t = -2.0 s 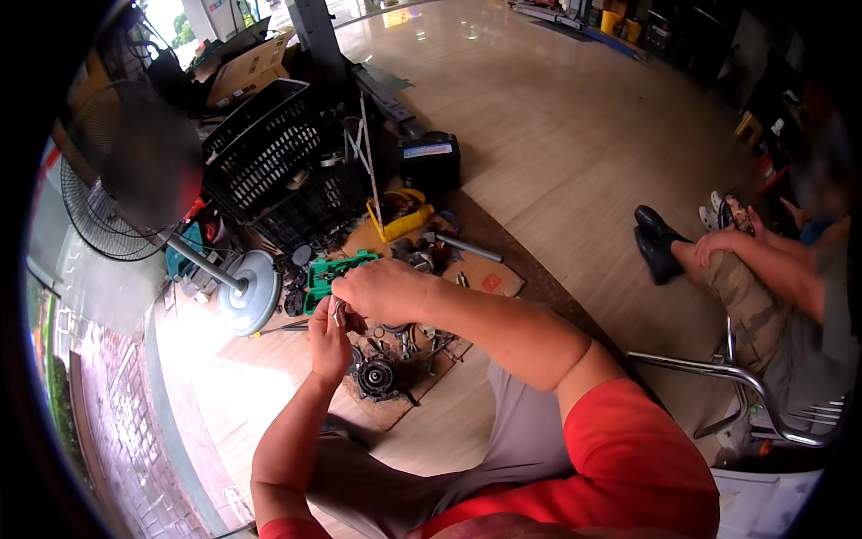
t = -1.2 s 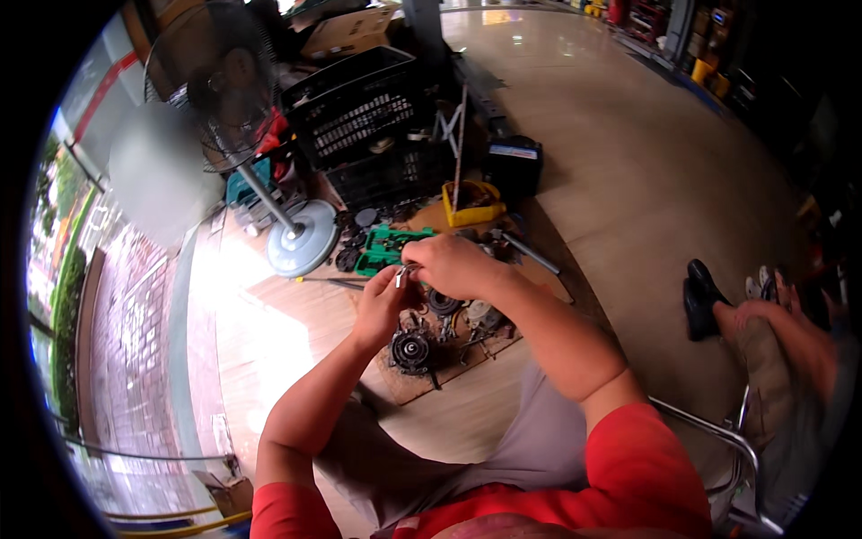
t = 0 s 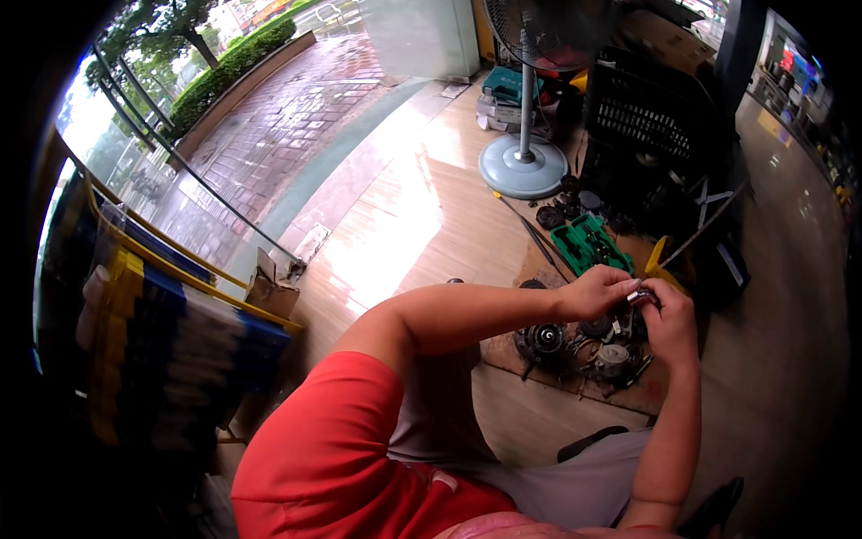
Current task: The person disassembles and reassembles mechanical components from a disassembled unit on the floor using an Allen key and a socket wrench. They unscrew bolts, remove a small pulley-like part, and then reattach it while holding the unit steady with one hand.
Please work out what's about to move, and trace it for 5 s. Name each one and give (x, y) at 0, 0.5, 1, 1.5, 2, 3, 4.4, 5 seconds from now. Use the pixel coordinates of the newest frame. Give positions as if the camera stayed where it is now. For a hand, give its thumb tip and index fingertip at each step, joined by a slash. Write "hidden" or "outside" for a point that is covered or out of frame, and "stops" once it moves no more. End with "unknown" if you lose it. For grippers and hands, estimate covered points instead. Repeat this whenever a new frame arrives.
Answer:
silver L-shaped socket wrench: (638, 294) (637, 297) (641, 298) (637, 301) (637, 298) (643, 296) (662, 278) (657, 263)
left hand: (638, 283)/(631, 304) (636, 289)/(633, 300) (637, 290)/(635, 303) (637, 293)/(635, 304) (637, 296)/(636, 302) (637, 292)/(636, 297) (619, 279)/(619, 281) (610, 251)/(612, 258)
right hand: (644, 299)/(646, 287) (643, 301)/(645, 290) (645, 302)/(648, 293) (643, 306)/(644, 294) (645, 303)/(646, 292) (648, 302)/(649, 290) (701, 263)/(688, 273) (683, 264)/(683, 269)

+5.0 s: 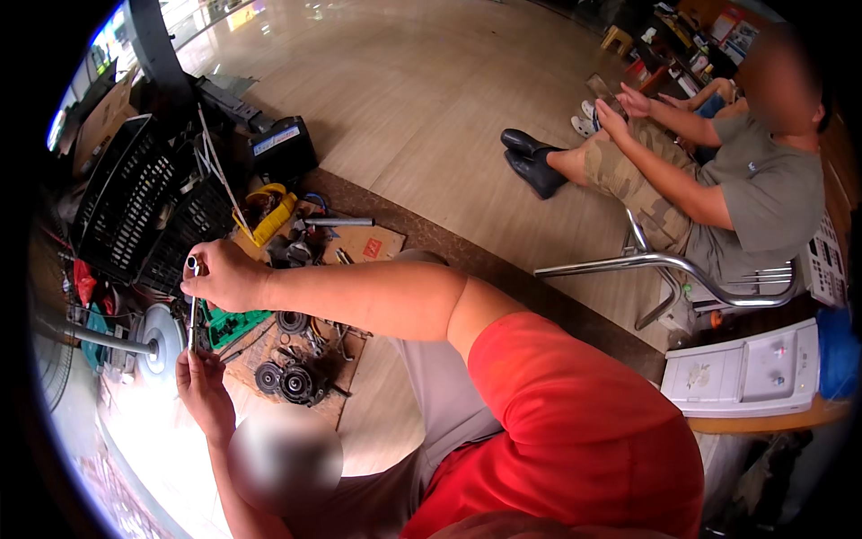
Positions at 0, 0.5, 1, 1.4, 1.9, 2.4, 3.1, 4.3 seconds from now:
silver L-shaped socket wrench: (194, 307) (183, 334) (189, 341) (192, 342) (206, 344) (223, 355) (243, 344) (254, 351)
left hand: (188, 354)/(196, 351) (163, 363)/(172, 359) (158, 351)/(166, 347) (170, 342)/(171, 334) (180, 336)/(171, 324) (205, 346)/(190, 333) (222, 331)/(210, 321) (234, 337)/(222, 324)
right hand: (187, 286)/(194, 284) (199, 322)/(198, 312) (222, 347)/(215, 340) (223, 359)/(218, 342) (213, 322)/(214, 257) (478, 73)/(514, 74) (289, 173)/(315, 125) (491, 81)/(522, 81)

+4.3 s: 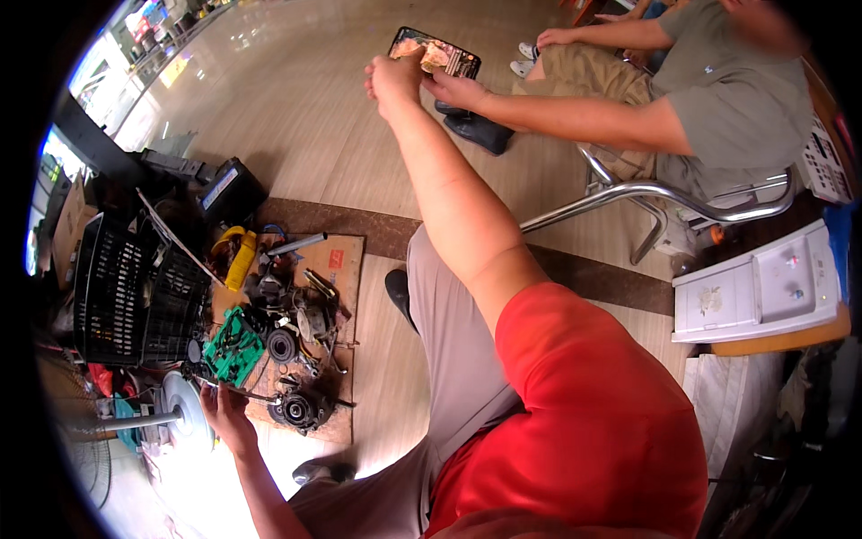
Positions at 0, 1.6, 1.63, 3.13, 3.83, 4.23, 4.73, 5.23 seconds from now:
silver L-shaped socket wrench: (242, 392) (229, 385) (230, 384) (242, 365) (243, 365) (244, 365) (236, 370) (236, 371)
left hand: (221, 386)/(210, 376) (220, 388)/(216, 380) (217, 388)/(216, 381) (228, 383)/(234, 383) (231, 385)/(235, 383) (231, 385)/(234, 383) (222, 386)/(222, 378) (222, 384)/(227, 380)
right hand: (379, 62)/(418, 48) (263, 393)/(250, 382) (265, 391)/(254, 381) (264, 345)/(259, 345) (262, 351)/(260, 349) (262, 354)/(261, 349) (255, 367)/(253, 362) (254, 370)/(255, 364)

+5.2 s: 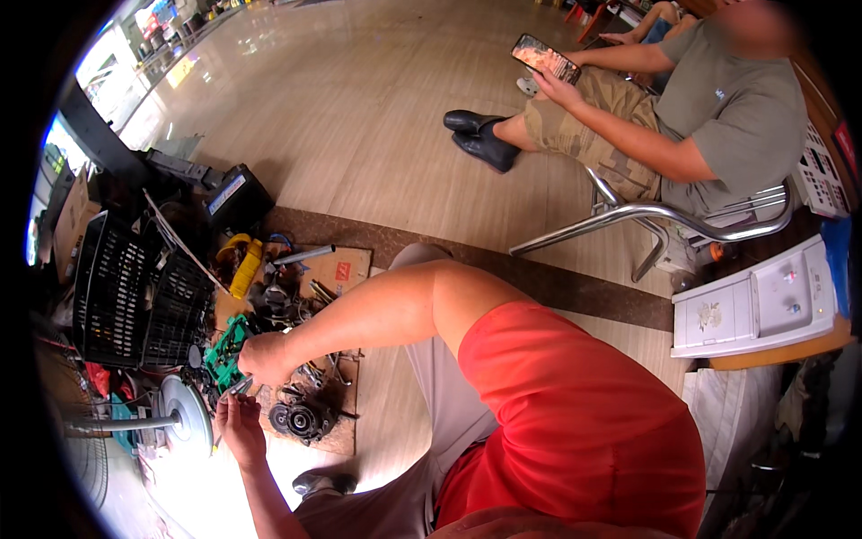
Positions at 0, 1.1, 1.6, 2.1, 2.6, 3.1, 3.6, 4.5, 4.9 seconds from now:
left hand: (228, 397)/(233, 393) (238, 395)/(242, 394) (230, 394)/(239, 390) (230, 393)/(242, 394) (232, 393)/(242, 394) (235, 393)/(246, 389) (239, 392)/(251, 390) (220, 396)/(228, 393) (214, 400)/(223, 399)
right hand: (261, 384)/(262, 378) (270, 389)/(241, 390) (268, 387)/(243, 386) (268, 387)/(255, 381) (267, 388)/(255, 385) (266, 390)/(256, 383) (269, 390)/(259, 381) (263, 379)/(259, 373) (249, 374)/(238, 377)

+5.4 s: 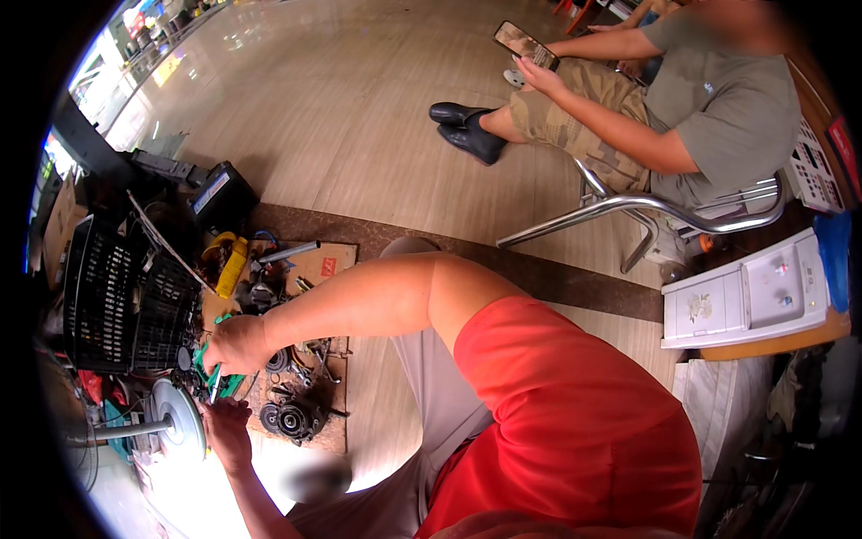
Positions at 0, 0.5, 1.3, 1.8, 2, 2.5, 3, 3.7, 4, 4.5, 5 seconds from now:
left hand: (203, 402)/(220, 401) (206, 402)/(221, 404) (207, 403)/(222, 405) (208, 403)/(223, 401) (207, 405)/(222, 404) (209, 404)/(226, 404) (215, 402)/(231, 404) (219, 401)/(238, 403) (224, 400)/(240, 402) (233, 396)/(245, 391) (233, 398)/(243, 389)

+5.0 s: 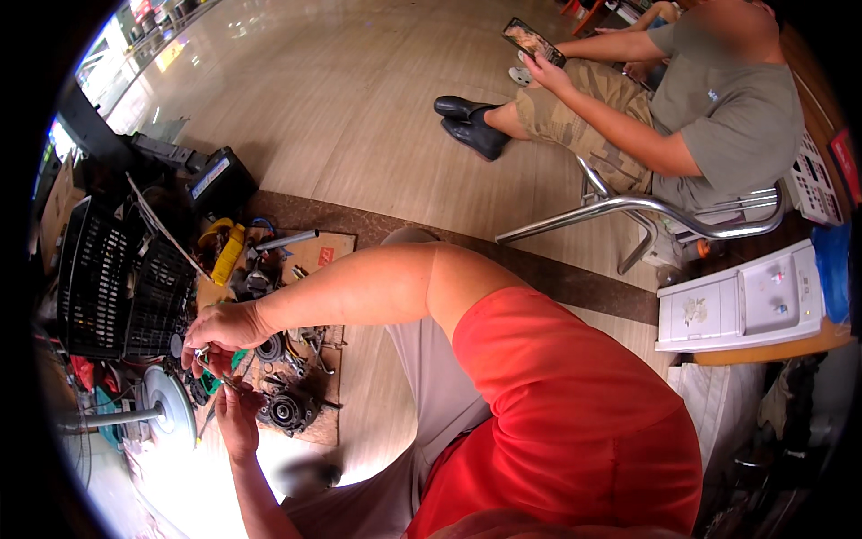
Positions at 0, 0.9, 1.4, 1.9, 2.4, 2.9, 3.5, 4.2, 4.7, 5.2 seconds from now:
silver L-shaped socket wrench: (218, 372) (216, 385) (218, 385) (221, 392) (222, 393) (226, 395) (228, 398) (229, 386) stops
left hand: (226, 387)/(236, 378) (231, 388)/(232, 369) (233, 390)/(233, 373) (233, 386)/(234, 371) (236, 384)/(238, 374) (240, 385)/(241, 374) (234, 386)/(234, 373) (247, 382)/(247, 372) stops
right hand: (192, 346)/(192, 367) (217, 401)/(204, 389) (225, 411)/(209, 397) (212, 394)/(206, 395) (224, 406)/(215, 398) (234, 412)/(218, 401) (243, 419)/(224, 404) (246, 406)/(222, 393) (242, 406)/(229, 397) (242, 404)/(230, 398)

